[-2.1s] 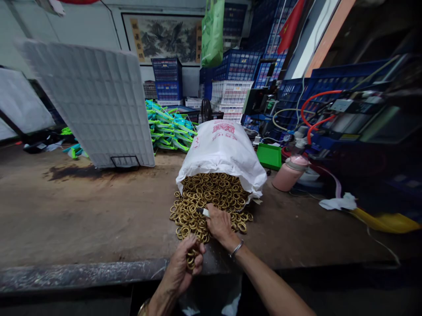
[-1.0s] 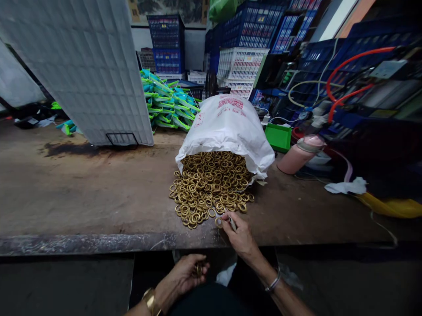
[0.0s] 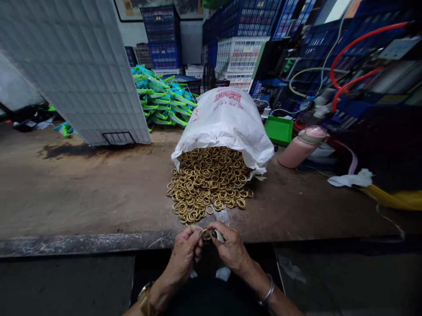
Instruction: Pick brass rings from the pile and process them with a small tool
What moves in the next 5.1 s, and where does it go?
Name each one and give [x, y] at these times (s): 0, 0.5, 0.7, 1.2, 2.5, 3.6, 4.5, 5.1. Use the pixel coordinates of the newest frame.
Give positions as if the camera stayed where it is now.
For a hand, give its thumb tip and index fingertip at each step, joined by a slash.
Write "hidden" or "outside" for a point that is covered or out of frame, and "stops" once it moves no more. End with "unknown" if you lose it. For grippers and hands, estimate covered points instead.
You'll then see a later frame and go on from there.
small white-handled trimming tool: [219, 235] [214, 237] [217, 234] [215, 234] [211, 213] [224, 204] [219, 201] [215, 211]
brass ring: [206, 234] [205, 235] [203, 235] [202, 237] [194, 241] hidden hidden hidden
brass ring: hidden hidden hidden hidden hidden hidden [206, 198] [201, 211]
left hand: [201, 228]/[202, 235] [201, 232]/[201, 239] [201, 234]/[200, 240] [201, 238]/[201, 244] [191, 241]/[193, 246] [199, 209]/[199, 207] [204, 200]/[207, 201] [200, 212]/[202, 223]
right hand: [212, 235]/[206, 233] [207, 236]/[204, 234] [207, 230]/[204, 233] [204, 229]/[207, 239] [215, 218]/[209, 213] [216, 200]/[217, 207] [211, 198]/[210, 204] [204, 208]/[210, 217]

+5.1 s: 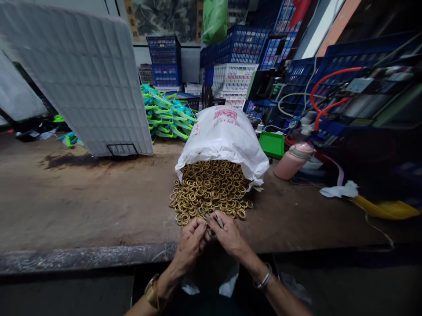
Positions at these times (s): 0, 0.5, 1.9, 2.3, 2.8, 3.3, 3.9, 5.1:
small white-handled trimming tool: [219, 221] [215, 233] [247, 213] [229, 222] [221, 223] [218, 229] [220, 225] [233, 221]
brass ring: hidden hidden hidden hidden [211, 223] [211, 229] [213, 236] hidden
left hand: [205, 222]/[207, 233] [201, 227]/[203, 235] [206, 235]/[206, 238] [211, 225]/[210, 223] [211, 226]/[210, 236] [209, 228]/[209, 237] [211, 235]/[209, 244] [212, 218]/[212, 221]
right hand: [208, 218]/[214, 227] [213, 232]/[208, 235] [248, 215]/[246, 215] [226, 223]/[223, 222] [212, 220]/[214, 229] [217, 230]/[215, 235] [228, 232]/[220, 229] [234, 221]/[228, 219]

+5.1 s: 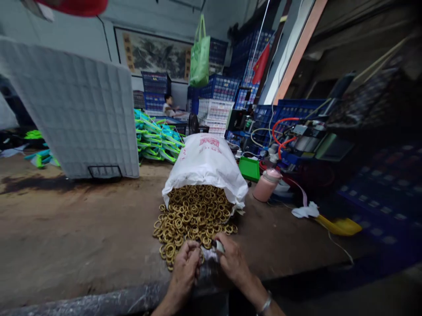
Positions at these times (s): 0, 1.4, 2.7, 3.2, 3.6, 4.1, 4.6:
small white-handled trimming tool: [219, 247] [201, 234] [201, 241] [199, 245] [199, 251] [205, 264] [212, 268]
stack of brass rings: hidden hidden [179, 263] hidden hidden hidden [189, 314]
brass ring: hidden [190, 239] [189, 243] [186, 250] [187, 257] [192, 283] [198, 277]
left hand: [199, 245]/[198, 248] [191, 239]/[190, 246] [184, 238]/[187, 247] [185, 246]/[180, 253] [185, 255]/[184, 254] [192, 275]/[190, 276] [196, 278]/[193, 285]
right hand: [220, 247]/[214, 245] [194, 231]/[198, 242] [192, 237]/[192, 250] [187, 247]/[188, 251] [191, 250]/[191, 250] [194, 263]/[198, 275] [202, 267]/[201, 275]

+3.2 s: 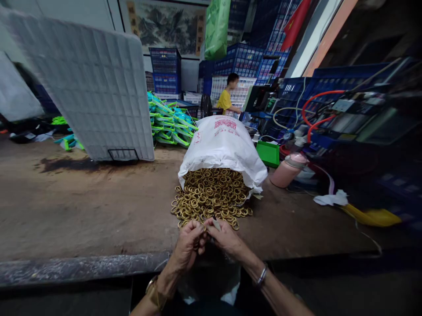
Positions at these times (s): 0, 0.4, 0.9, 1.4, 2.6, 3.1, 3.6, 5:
small white-handled trimming tool: [216, 225] [218, 231] [224, 242] [230, 246] [218, 250] [217, 233] [223, 230] [222, 240]
stack of brass rings: hidden hidden hidden [210, 281] hidden [205, 271] [199, 270] hidden
brass ring: [204, 228] [206, 235] [212, 257] [217, 252] [211, 247] hidden hidden hidden
brass ring: hidden hidden hidden hidden hidden hidden [216, 229] [211, 244]
left hand: [204, 225]/[199, 231] [205, 233]/[202, 232] [212, 250]/[209, 250] [216, 253]/[212, 258] [213, 250]/[209, 253] [208, 249]/[209, 256] [205, 246]/[204, 251] [210, 245]/[210, 255]
right hand: [205, 226]/[205, 229] [210, 229]/[209, 229] [213, 240]/[217, 251] [221, 244]/[219, 251] [220, 254]/[214, 256] [223, 237]/[217, 231] [219, 230]/[219, 233] [212, 236]/[213, 245]

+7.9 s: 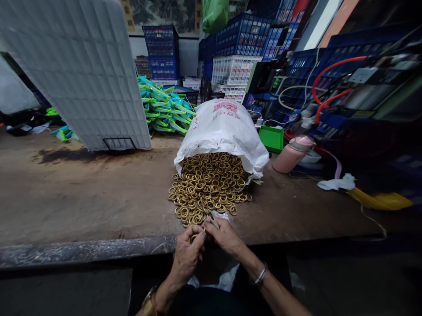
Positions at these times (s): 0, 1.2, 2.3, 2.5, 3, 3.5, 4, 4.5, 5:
small white-handled trimming tool: [214, 223] [208, 231] [221, 216] [219, 223] [216, 223] [214, 225] [217, 224] [212, 235] [211, 238]
stack of brass rings: [192, 239] hidden [191, 245] [193, 250] [194, 252] [194, 254] [195, 256] hidden hidden
brass ring: hidden hidden [210, 216] [207, 225] [203, 226] [202, 227] [203, 231] [203, 233] [203, 235]
left hand: [205, 230]/[203, 238] [204, 231]/[202, 239] [194, 224]/[196, 230] [197, 224]/[197, 229] [203, 228]/[203, 234] [202, 229]/[202, 236] [201, 232]/[200, 238] [204, 233]/[203, 244] [204, 236]/[202, 246]
right hand: [205, 223]/[207, 231] [215, 235]/[207, 230] [211, 213]/[211, 221] [209, 220]/[209, 228] [205, 221]/[209, 231] [203, 223]/[207, 231] [207, 221]/[207, 229] [217, 243]/[207, 241] [217, 245]/[207, 244]

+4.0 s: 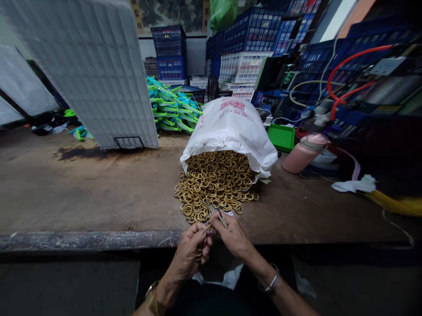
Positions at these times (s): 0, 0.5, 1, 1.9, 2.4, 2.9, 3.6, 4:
small white-handled trimming tool: [222, 221] [216, 232] [216, 235] [224, 194] [222, 189] [237, 198] [234, 219] [229, 222]
stack of brass rings: [200, 251] hidden hidden [204, 268] hidden hidden hidden hidden
brass ring: hidden hidden hidden hidden hidden [228, 197] [218, 228] [216, 230]
left hand: [206, 228]/[205, 234] [208, 229]/[208, 240] [209, 232]/[207, 241] [213, 251]/[211, 261] unknown
right hand: [212, 218]/[212, 226] [222, 240]/[211, 237] [222, 242]/[212, 240] [224, 195]/[222, 192] [222, 189]/[221, 192] [226, 196]/[227, 201] [221, 221]/[225, 231] [217, 223]/[219, 233]

